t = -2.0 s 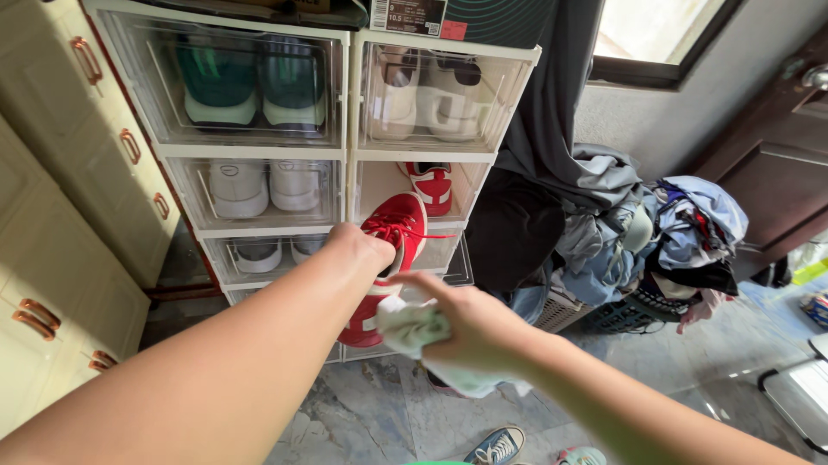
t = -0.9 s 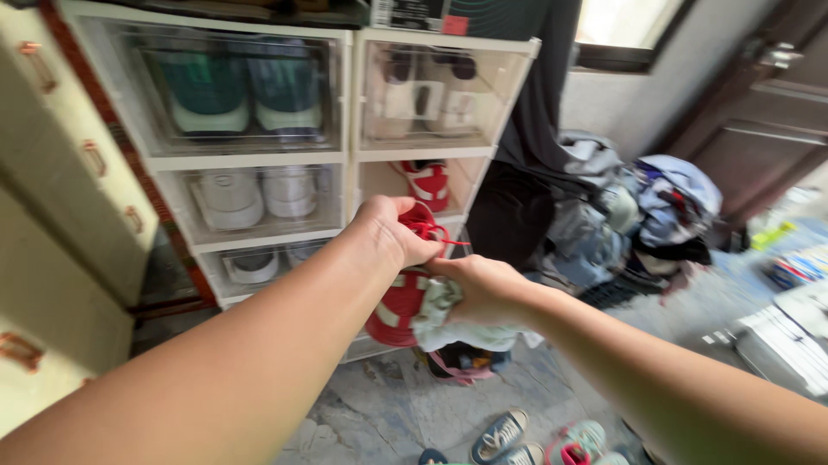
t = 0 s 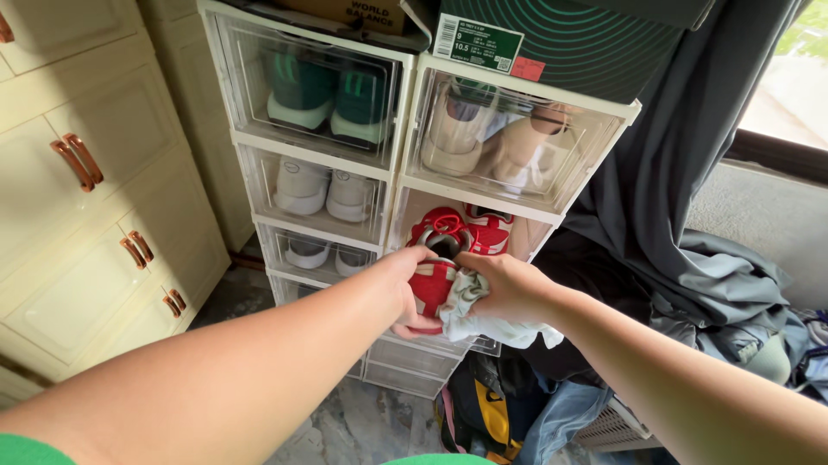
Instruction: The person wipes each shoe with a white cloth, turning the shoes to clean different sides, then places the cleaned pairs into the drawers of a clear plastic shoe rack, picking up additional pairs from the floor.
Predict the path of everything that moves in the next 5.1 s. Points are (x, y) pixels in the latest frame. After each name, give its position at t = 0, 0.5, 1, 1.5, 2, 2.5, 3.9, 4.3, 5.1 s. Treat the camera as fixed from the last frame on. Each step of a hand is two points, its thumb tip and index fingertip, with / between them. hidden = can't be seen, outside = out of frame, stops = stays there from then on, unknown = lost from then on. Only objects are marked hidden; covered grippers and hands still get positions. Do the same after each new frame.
red and white sneaker: (435, 269) (437, 242) (435, 229) (431, 230) (434, 215) (440, 228) (432, 222) stops
white cloth: (485, 314) (493, 319) (494, 324) (500, 308) (508, 320) (498, 322) (550, 370) (546, 339) (405, 283)
clear plastic shoe box door: (446, 333) (446, 333) (446, 333) (446, 333) (446, 333) (446, 333) (446, 333) (442, 306) (444, 292)
left hand: (435, 253)/(422, 281) (427, 233)/(424, 259) (432, 229)/(417, 260) (434, 230)/(433, 253) (437, 215)/(442, 239) (434, 235)/(432, 231) (387, 289)/(372, 294) (397, 300)/(391, 305) (384, 255)/(397, 278)
right hand: (474, 316)/(454, 263) (477, 326)/(477, 267) (479, 327)/(487, 275) (485, 302)/(505, 251) (490, 313)/(507, 267) (482, 311)/(503, 268) (533, 351)/(526, 325) (538, 325)/(545, 303) (420, 313)/(392, 294)

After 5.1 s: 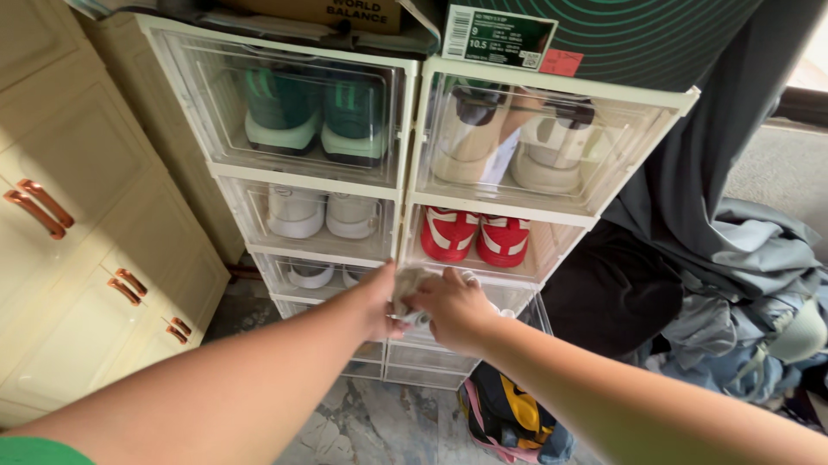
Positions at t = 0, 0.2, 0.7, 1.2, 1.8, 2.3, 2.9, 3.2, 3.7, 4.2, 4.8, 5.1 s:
white cloth: (420, 292) (447, 312) (522, 275) (434, 290) (621, 342) (541, 282) (543, 276) (487, 243) (395, 245) (459, 274) (517, 261) (443, 233)
clear plastic shoe box door: (472, 314) (470, 316) (471, 314) (469, 310) (486, 271) (486, 243) stops
left hand: (393, 261)/(408, 281) (387, 260)/(398, 287) (399, 268)/(399, 290) (395, 262)/(417, 296) (411, 248)/(412, 258) (425, 218)/(427, 220) (396, 229)/(401, 232) (370, 231)/(375, 234) (361, 239)/(367, 242) (356, 244)/(360, 246) (369, 239)/(373, 241) (363, 238)/(366, 242)
right hand: (441, 322)/(408, 305) (476, 343)/(434, 325) (510, 299)/(488, 285) (452, 324)/(421, 303) (614, 308)/(609, 290) (555, 251)/(545, 252) (571, 252)/(566, 245) (519, 220)/(505, 216) (421, 228)/(405, 224) (479, 255)/(462, 248) (552, 232)/(549, 228) (473, 208)/(462, 204)

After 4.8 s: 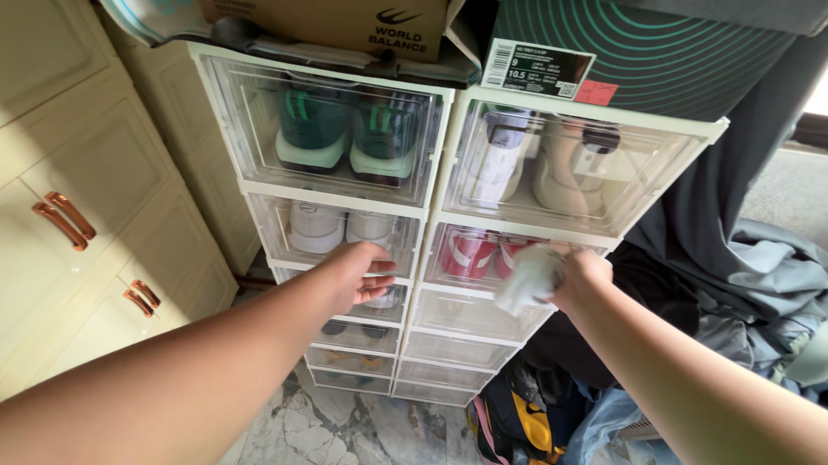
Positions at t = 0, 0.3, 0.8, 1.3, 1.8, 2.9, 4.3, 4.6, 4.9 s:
white cloth: (530, 278) (457, 249) (426, 274) (510, 294) (616, 317) outside outside outside outside
left hand: (384, 254)/(387, 257) (379, 254)/(380, 257) (374, 232)/(377, 234) (388, 224)/(386, 222) (419, 239)/(419, 239) (584, 432)/(583, 412) outside outside outside
right hand: (566, 250)/(562, 246) (487, 225)/(477, 221) (450, 244)/(448, 243) (529, 268)/(521, 263) (644, 293)/(650, 294) outside outside outside outside

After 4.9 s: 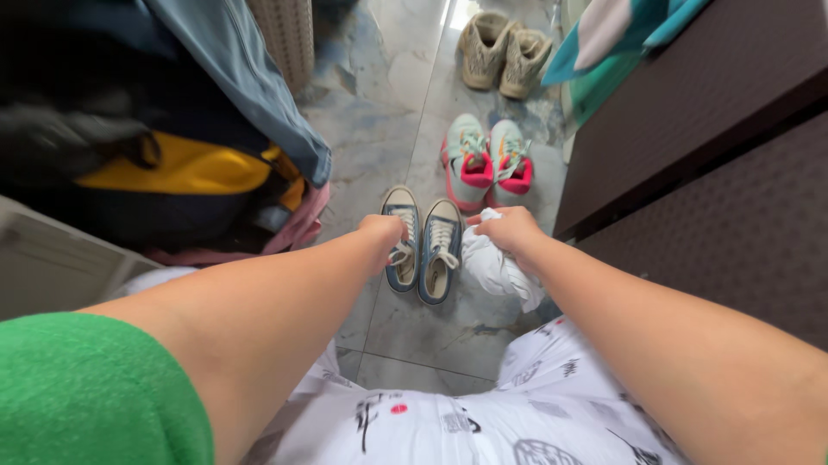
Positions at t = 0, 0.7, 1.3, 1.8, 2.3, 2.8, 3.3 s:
white cloth: (497, 266) (462, 306) (447, 318) (448, 322) (444, 300) (579, 203) (659, 31)
blue canvas sneaker with white laces: (401, 238) (401, 238) (398, 240) (395, 245) (384, 236) (327, 144) hidden
blue canvas sneaker with white laces: (440, 251) (440, 251) (438, 248) (438, 254) (424, 246) (585, 136) hidden
left hand: (407, 233)/(400, 232) (404, 265)/(405, 235) (412, 287)/(396, 272) (398, 295)/(386, 277) (390, 277)/(379, 268) (336, 242)/(338, 230) (304, 194)/(315, 146)
right hand: (475, 232)/(468, 224) (437, 290)/(446, 257) (423, 298)/(431, 280) (433, 304)/(437, 294) (411, 272)/(427, 263) (512, 253)/(509, 241) outside

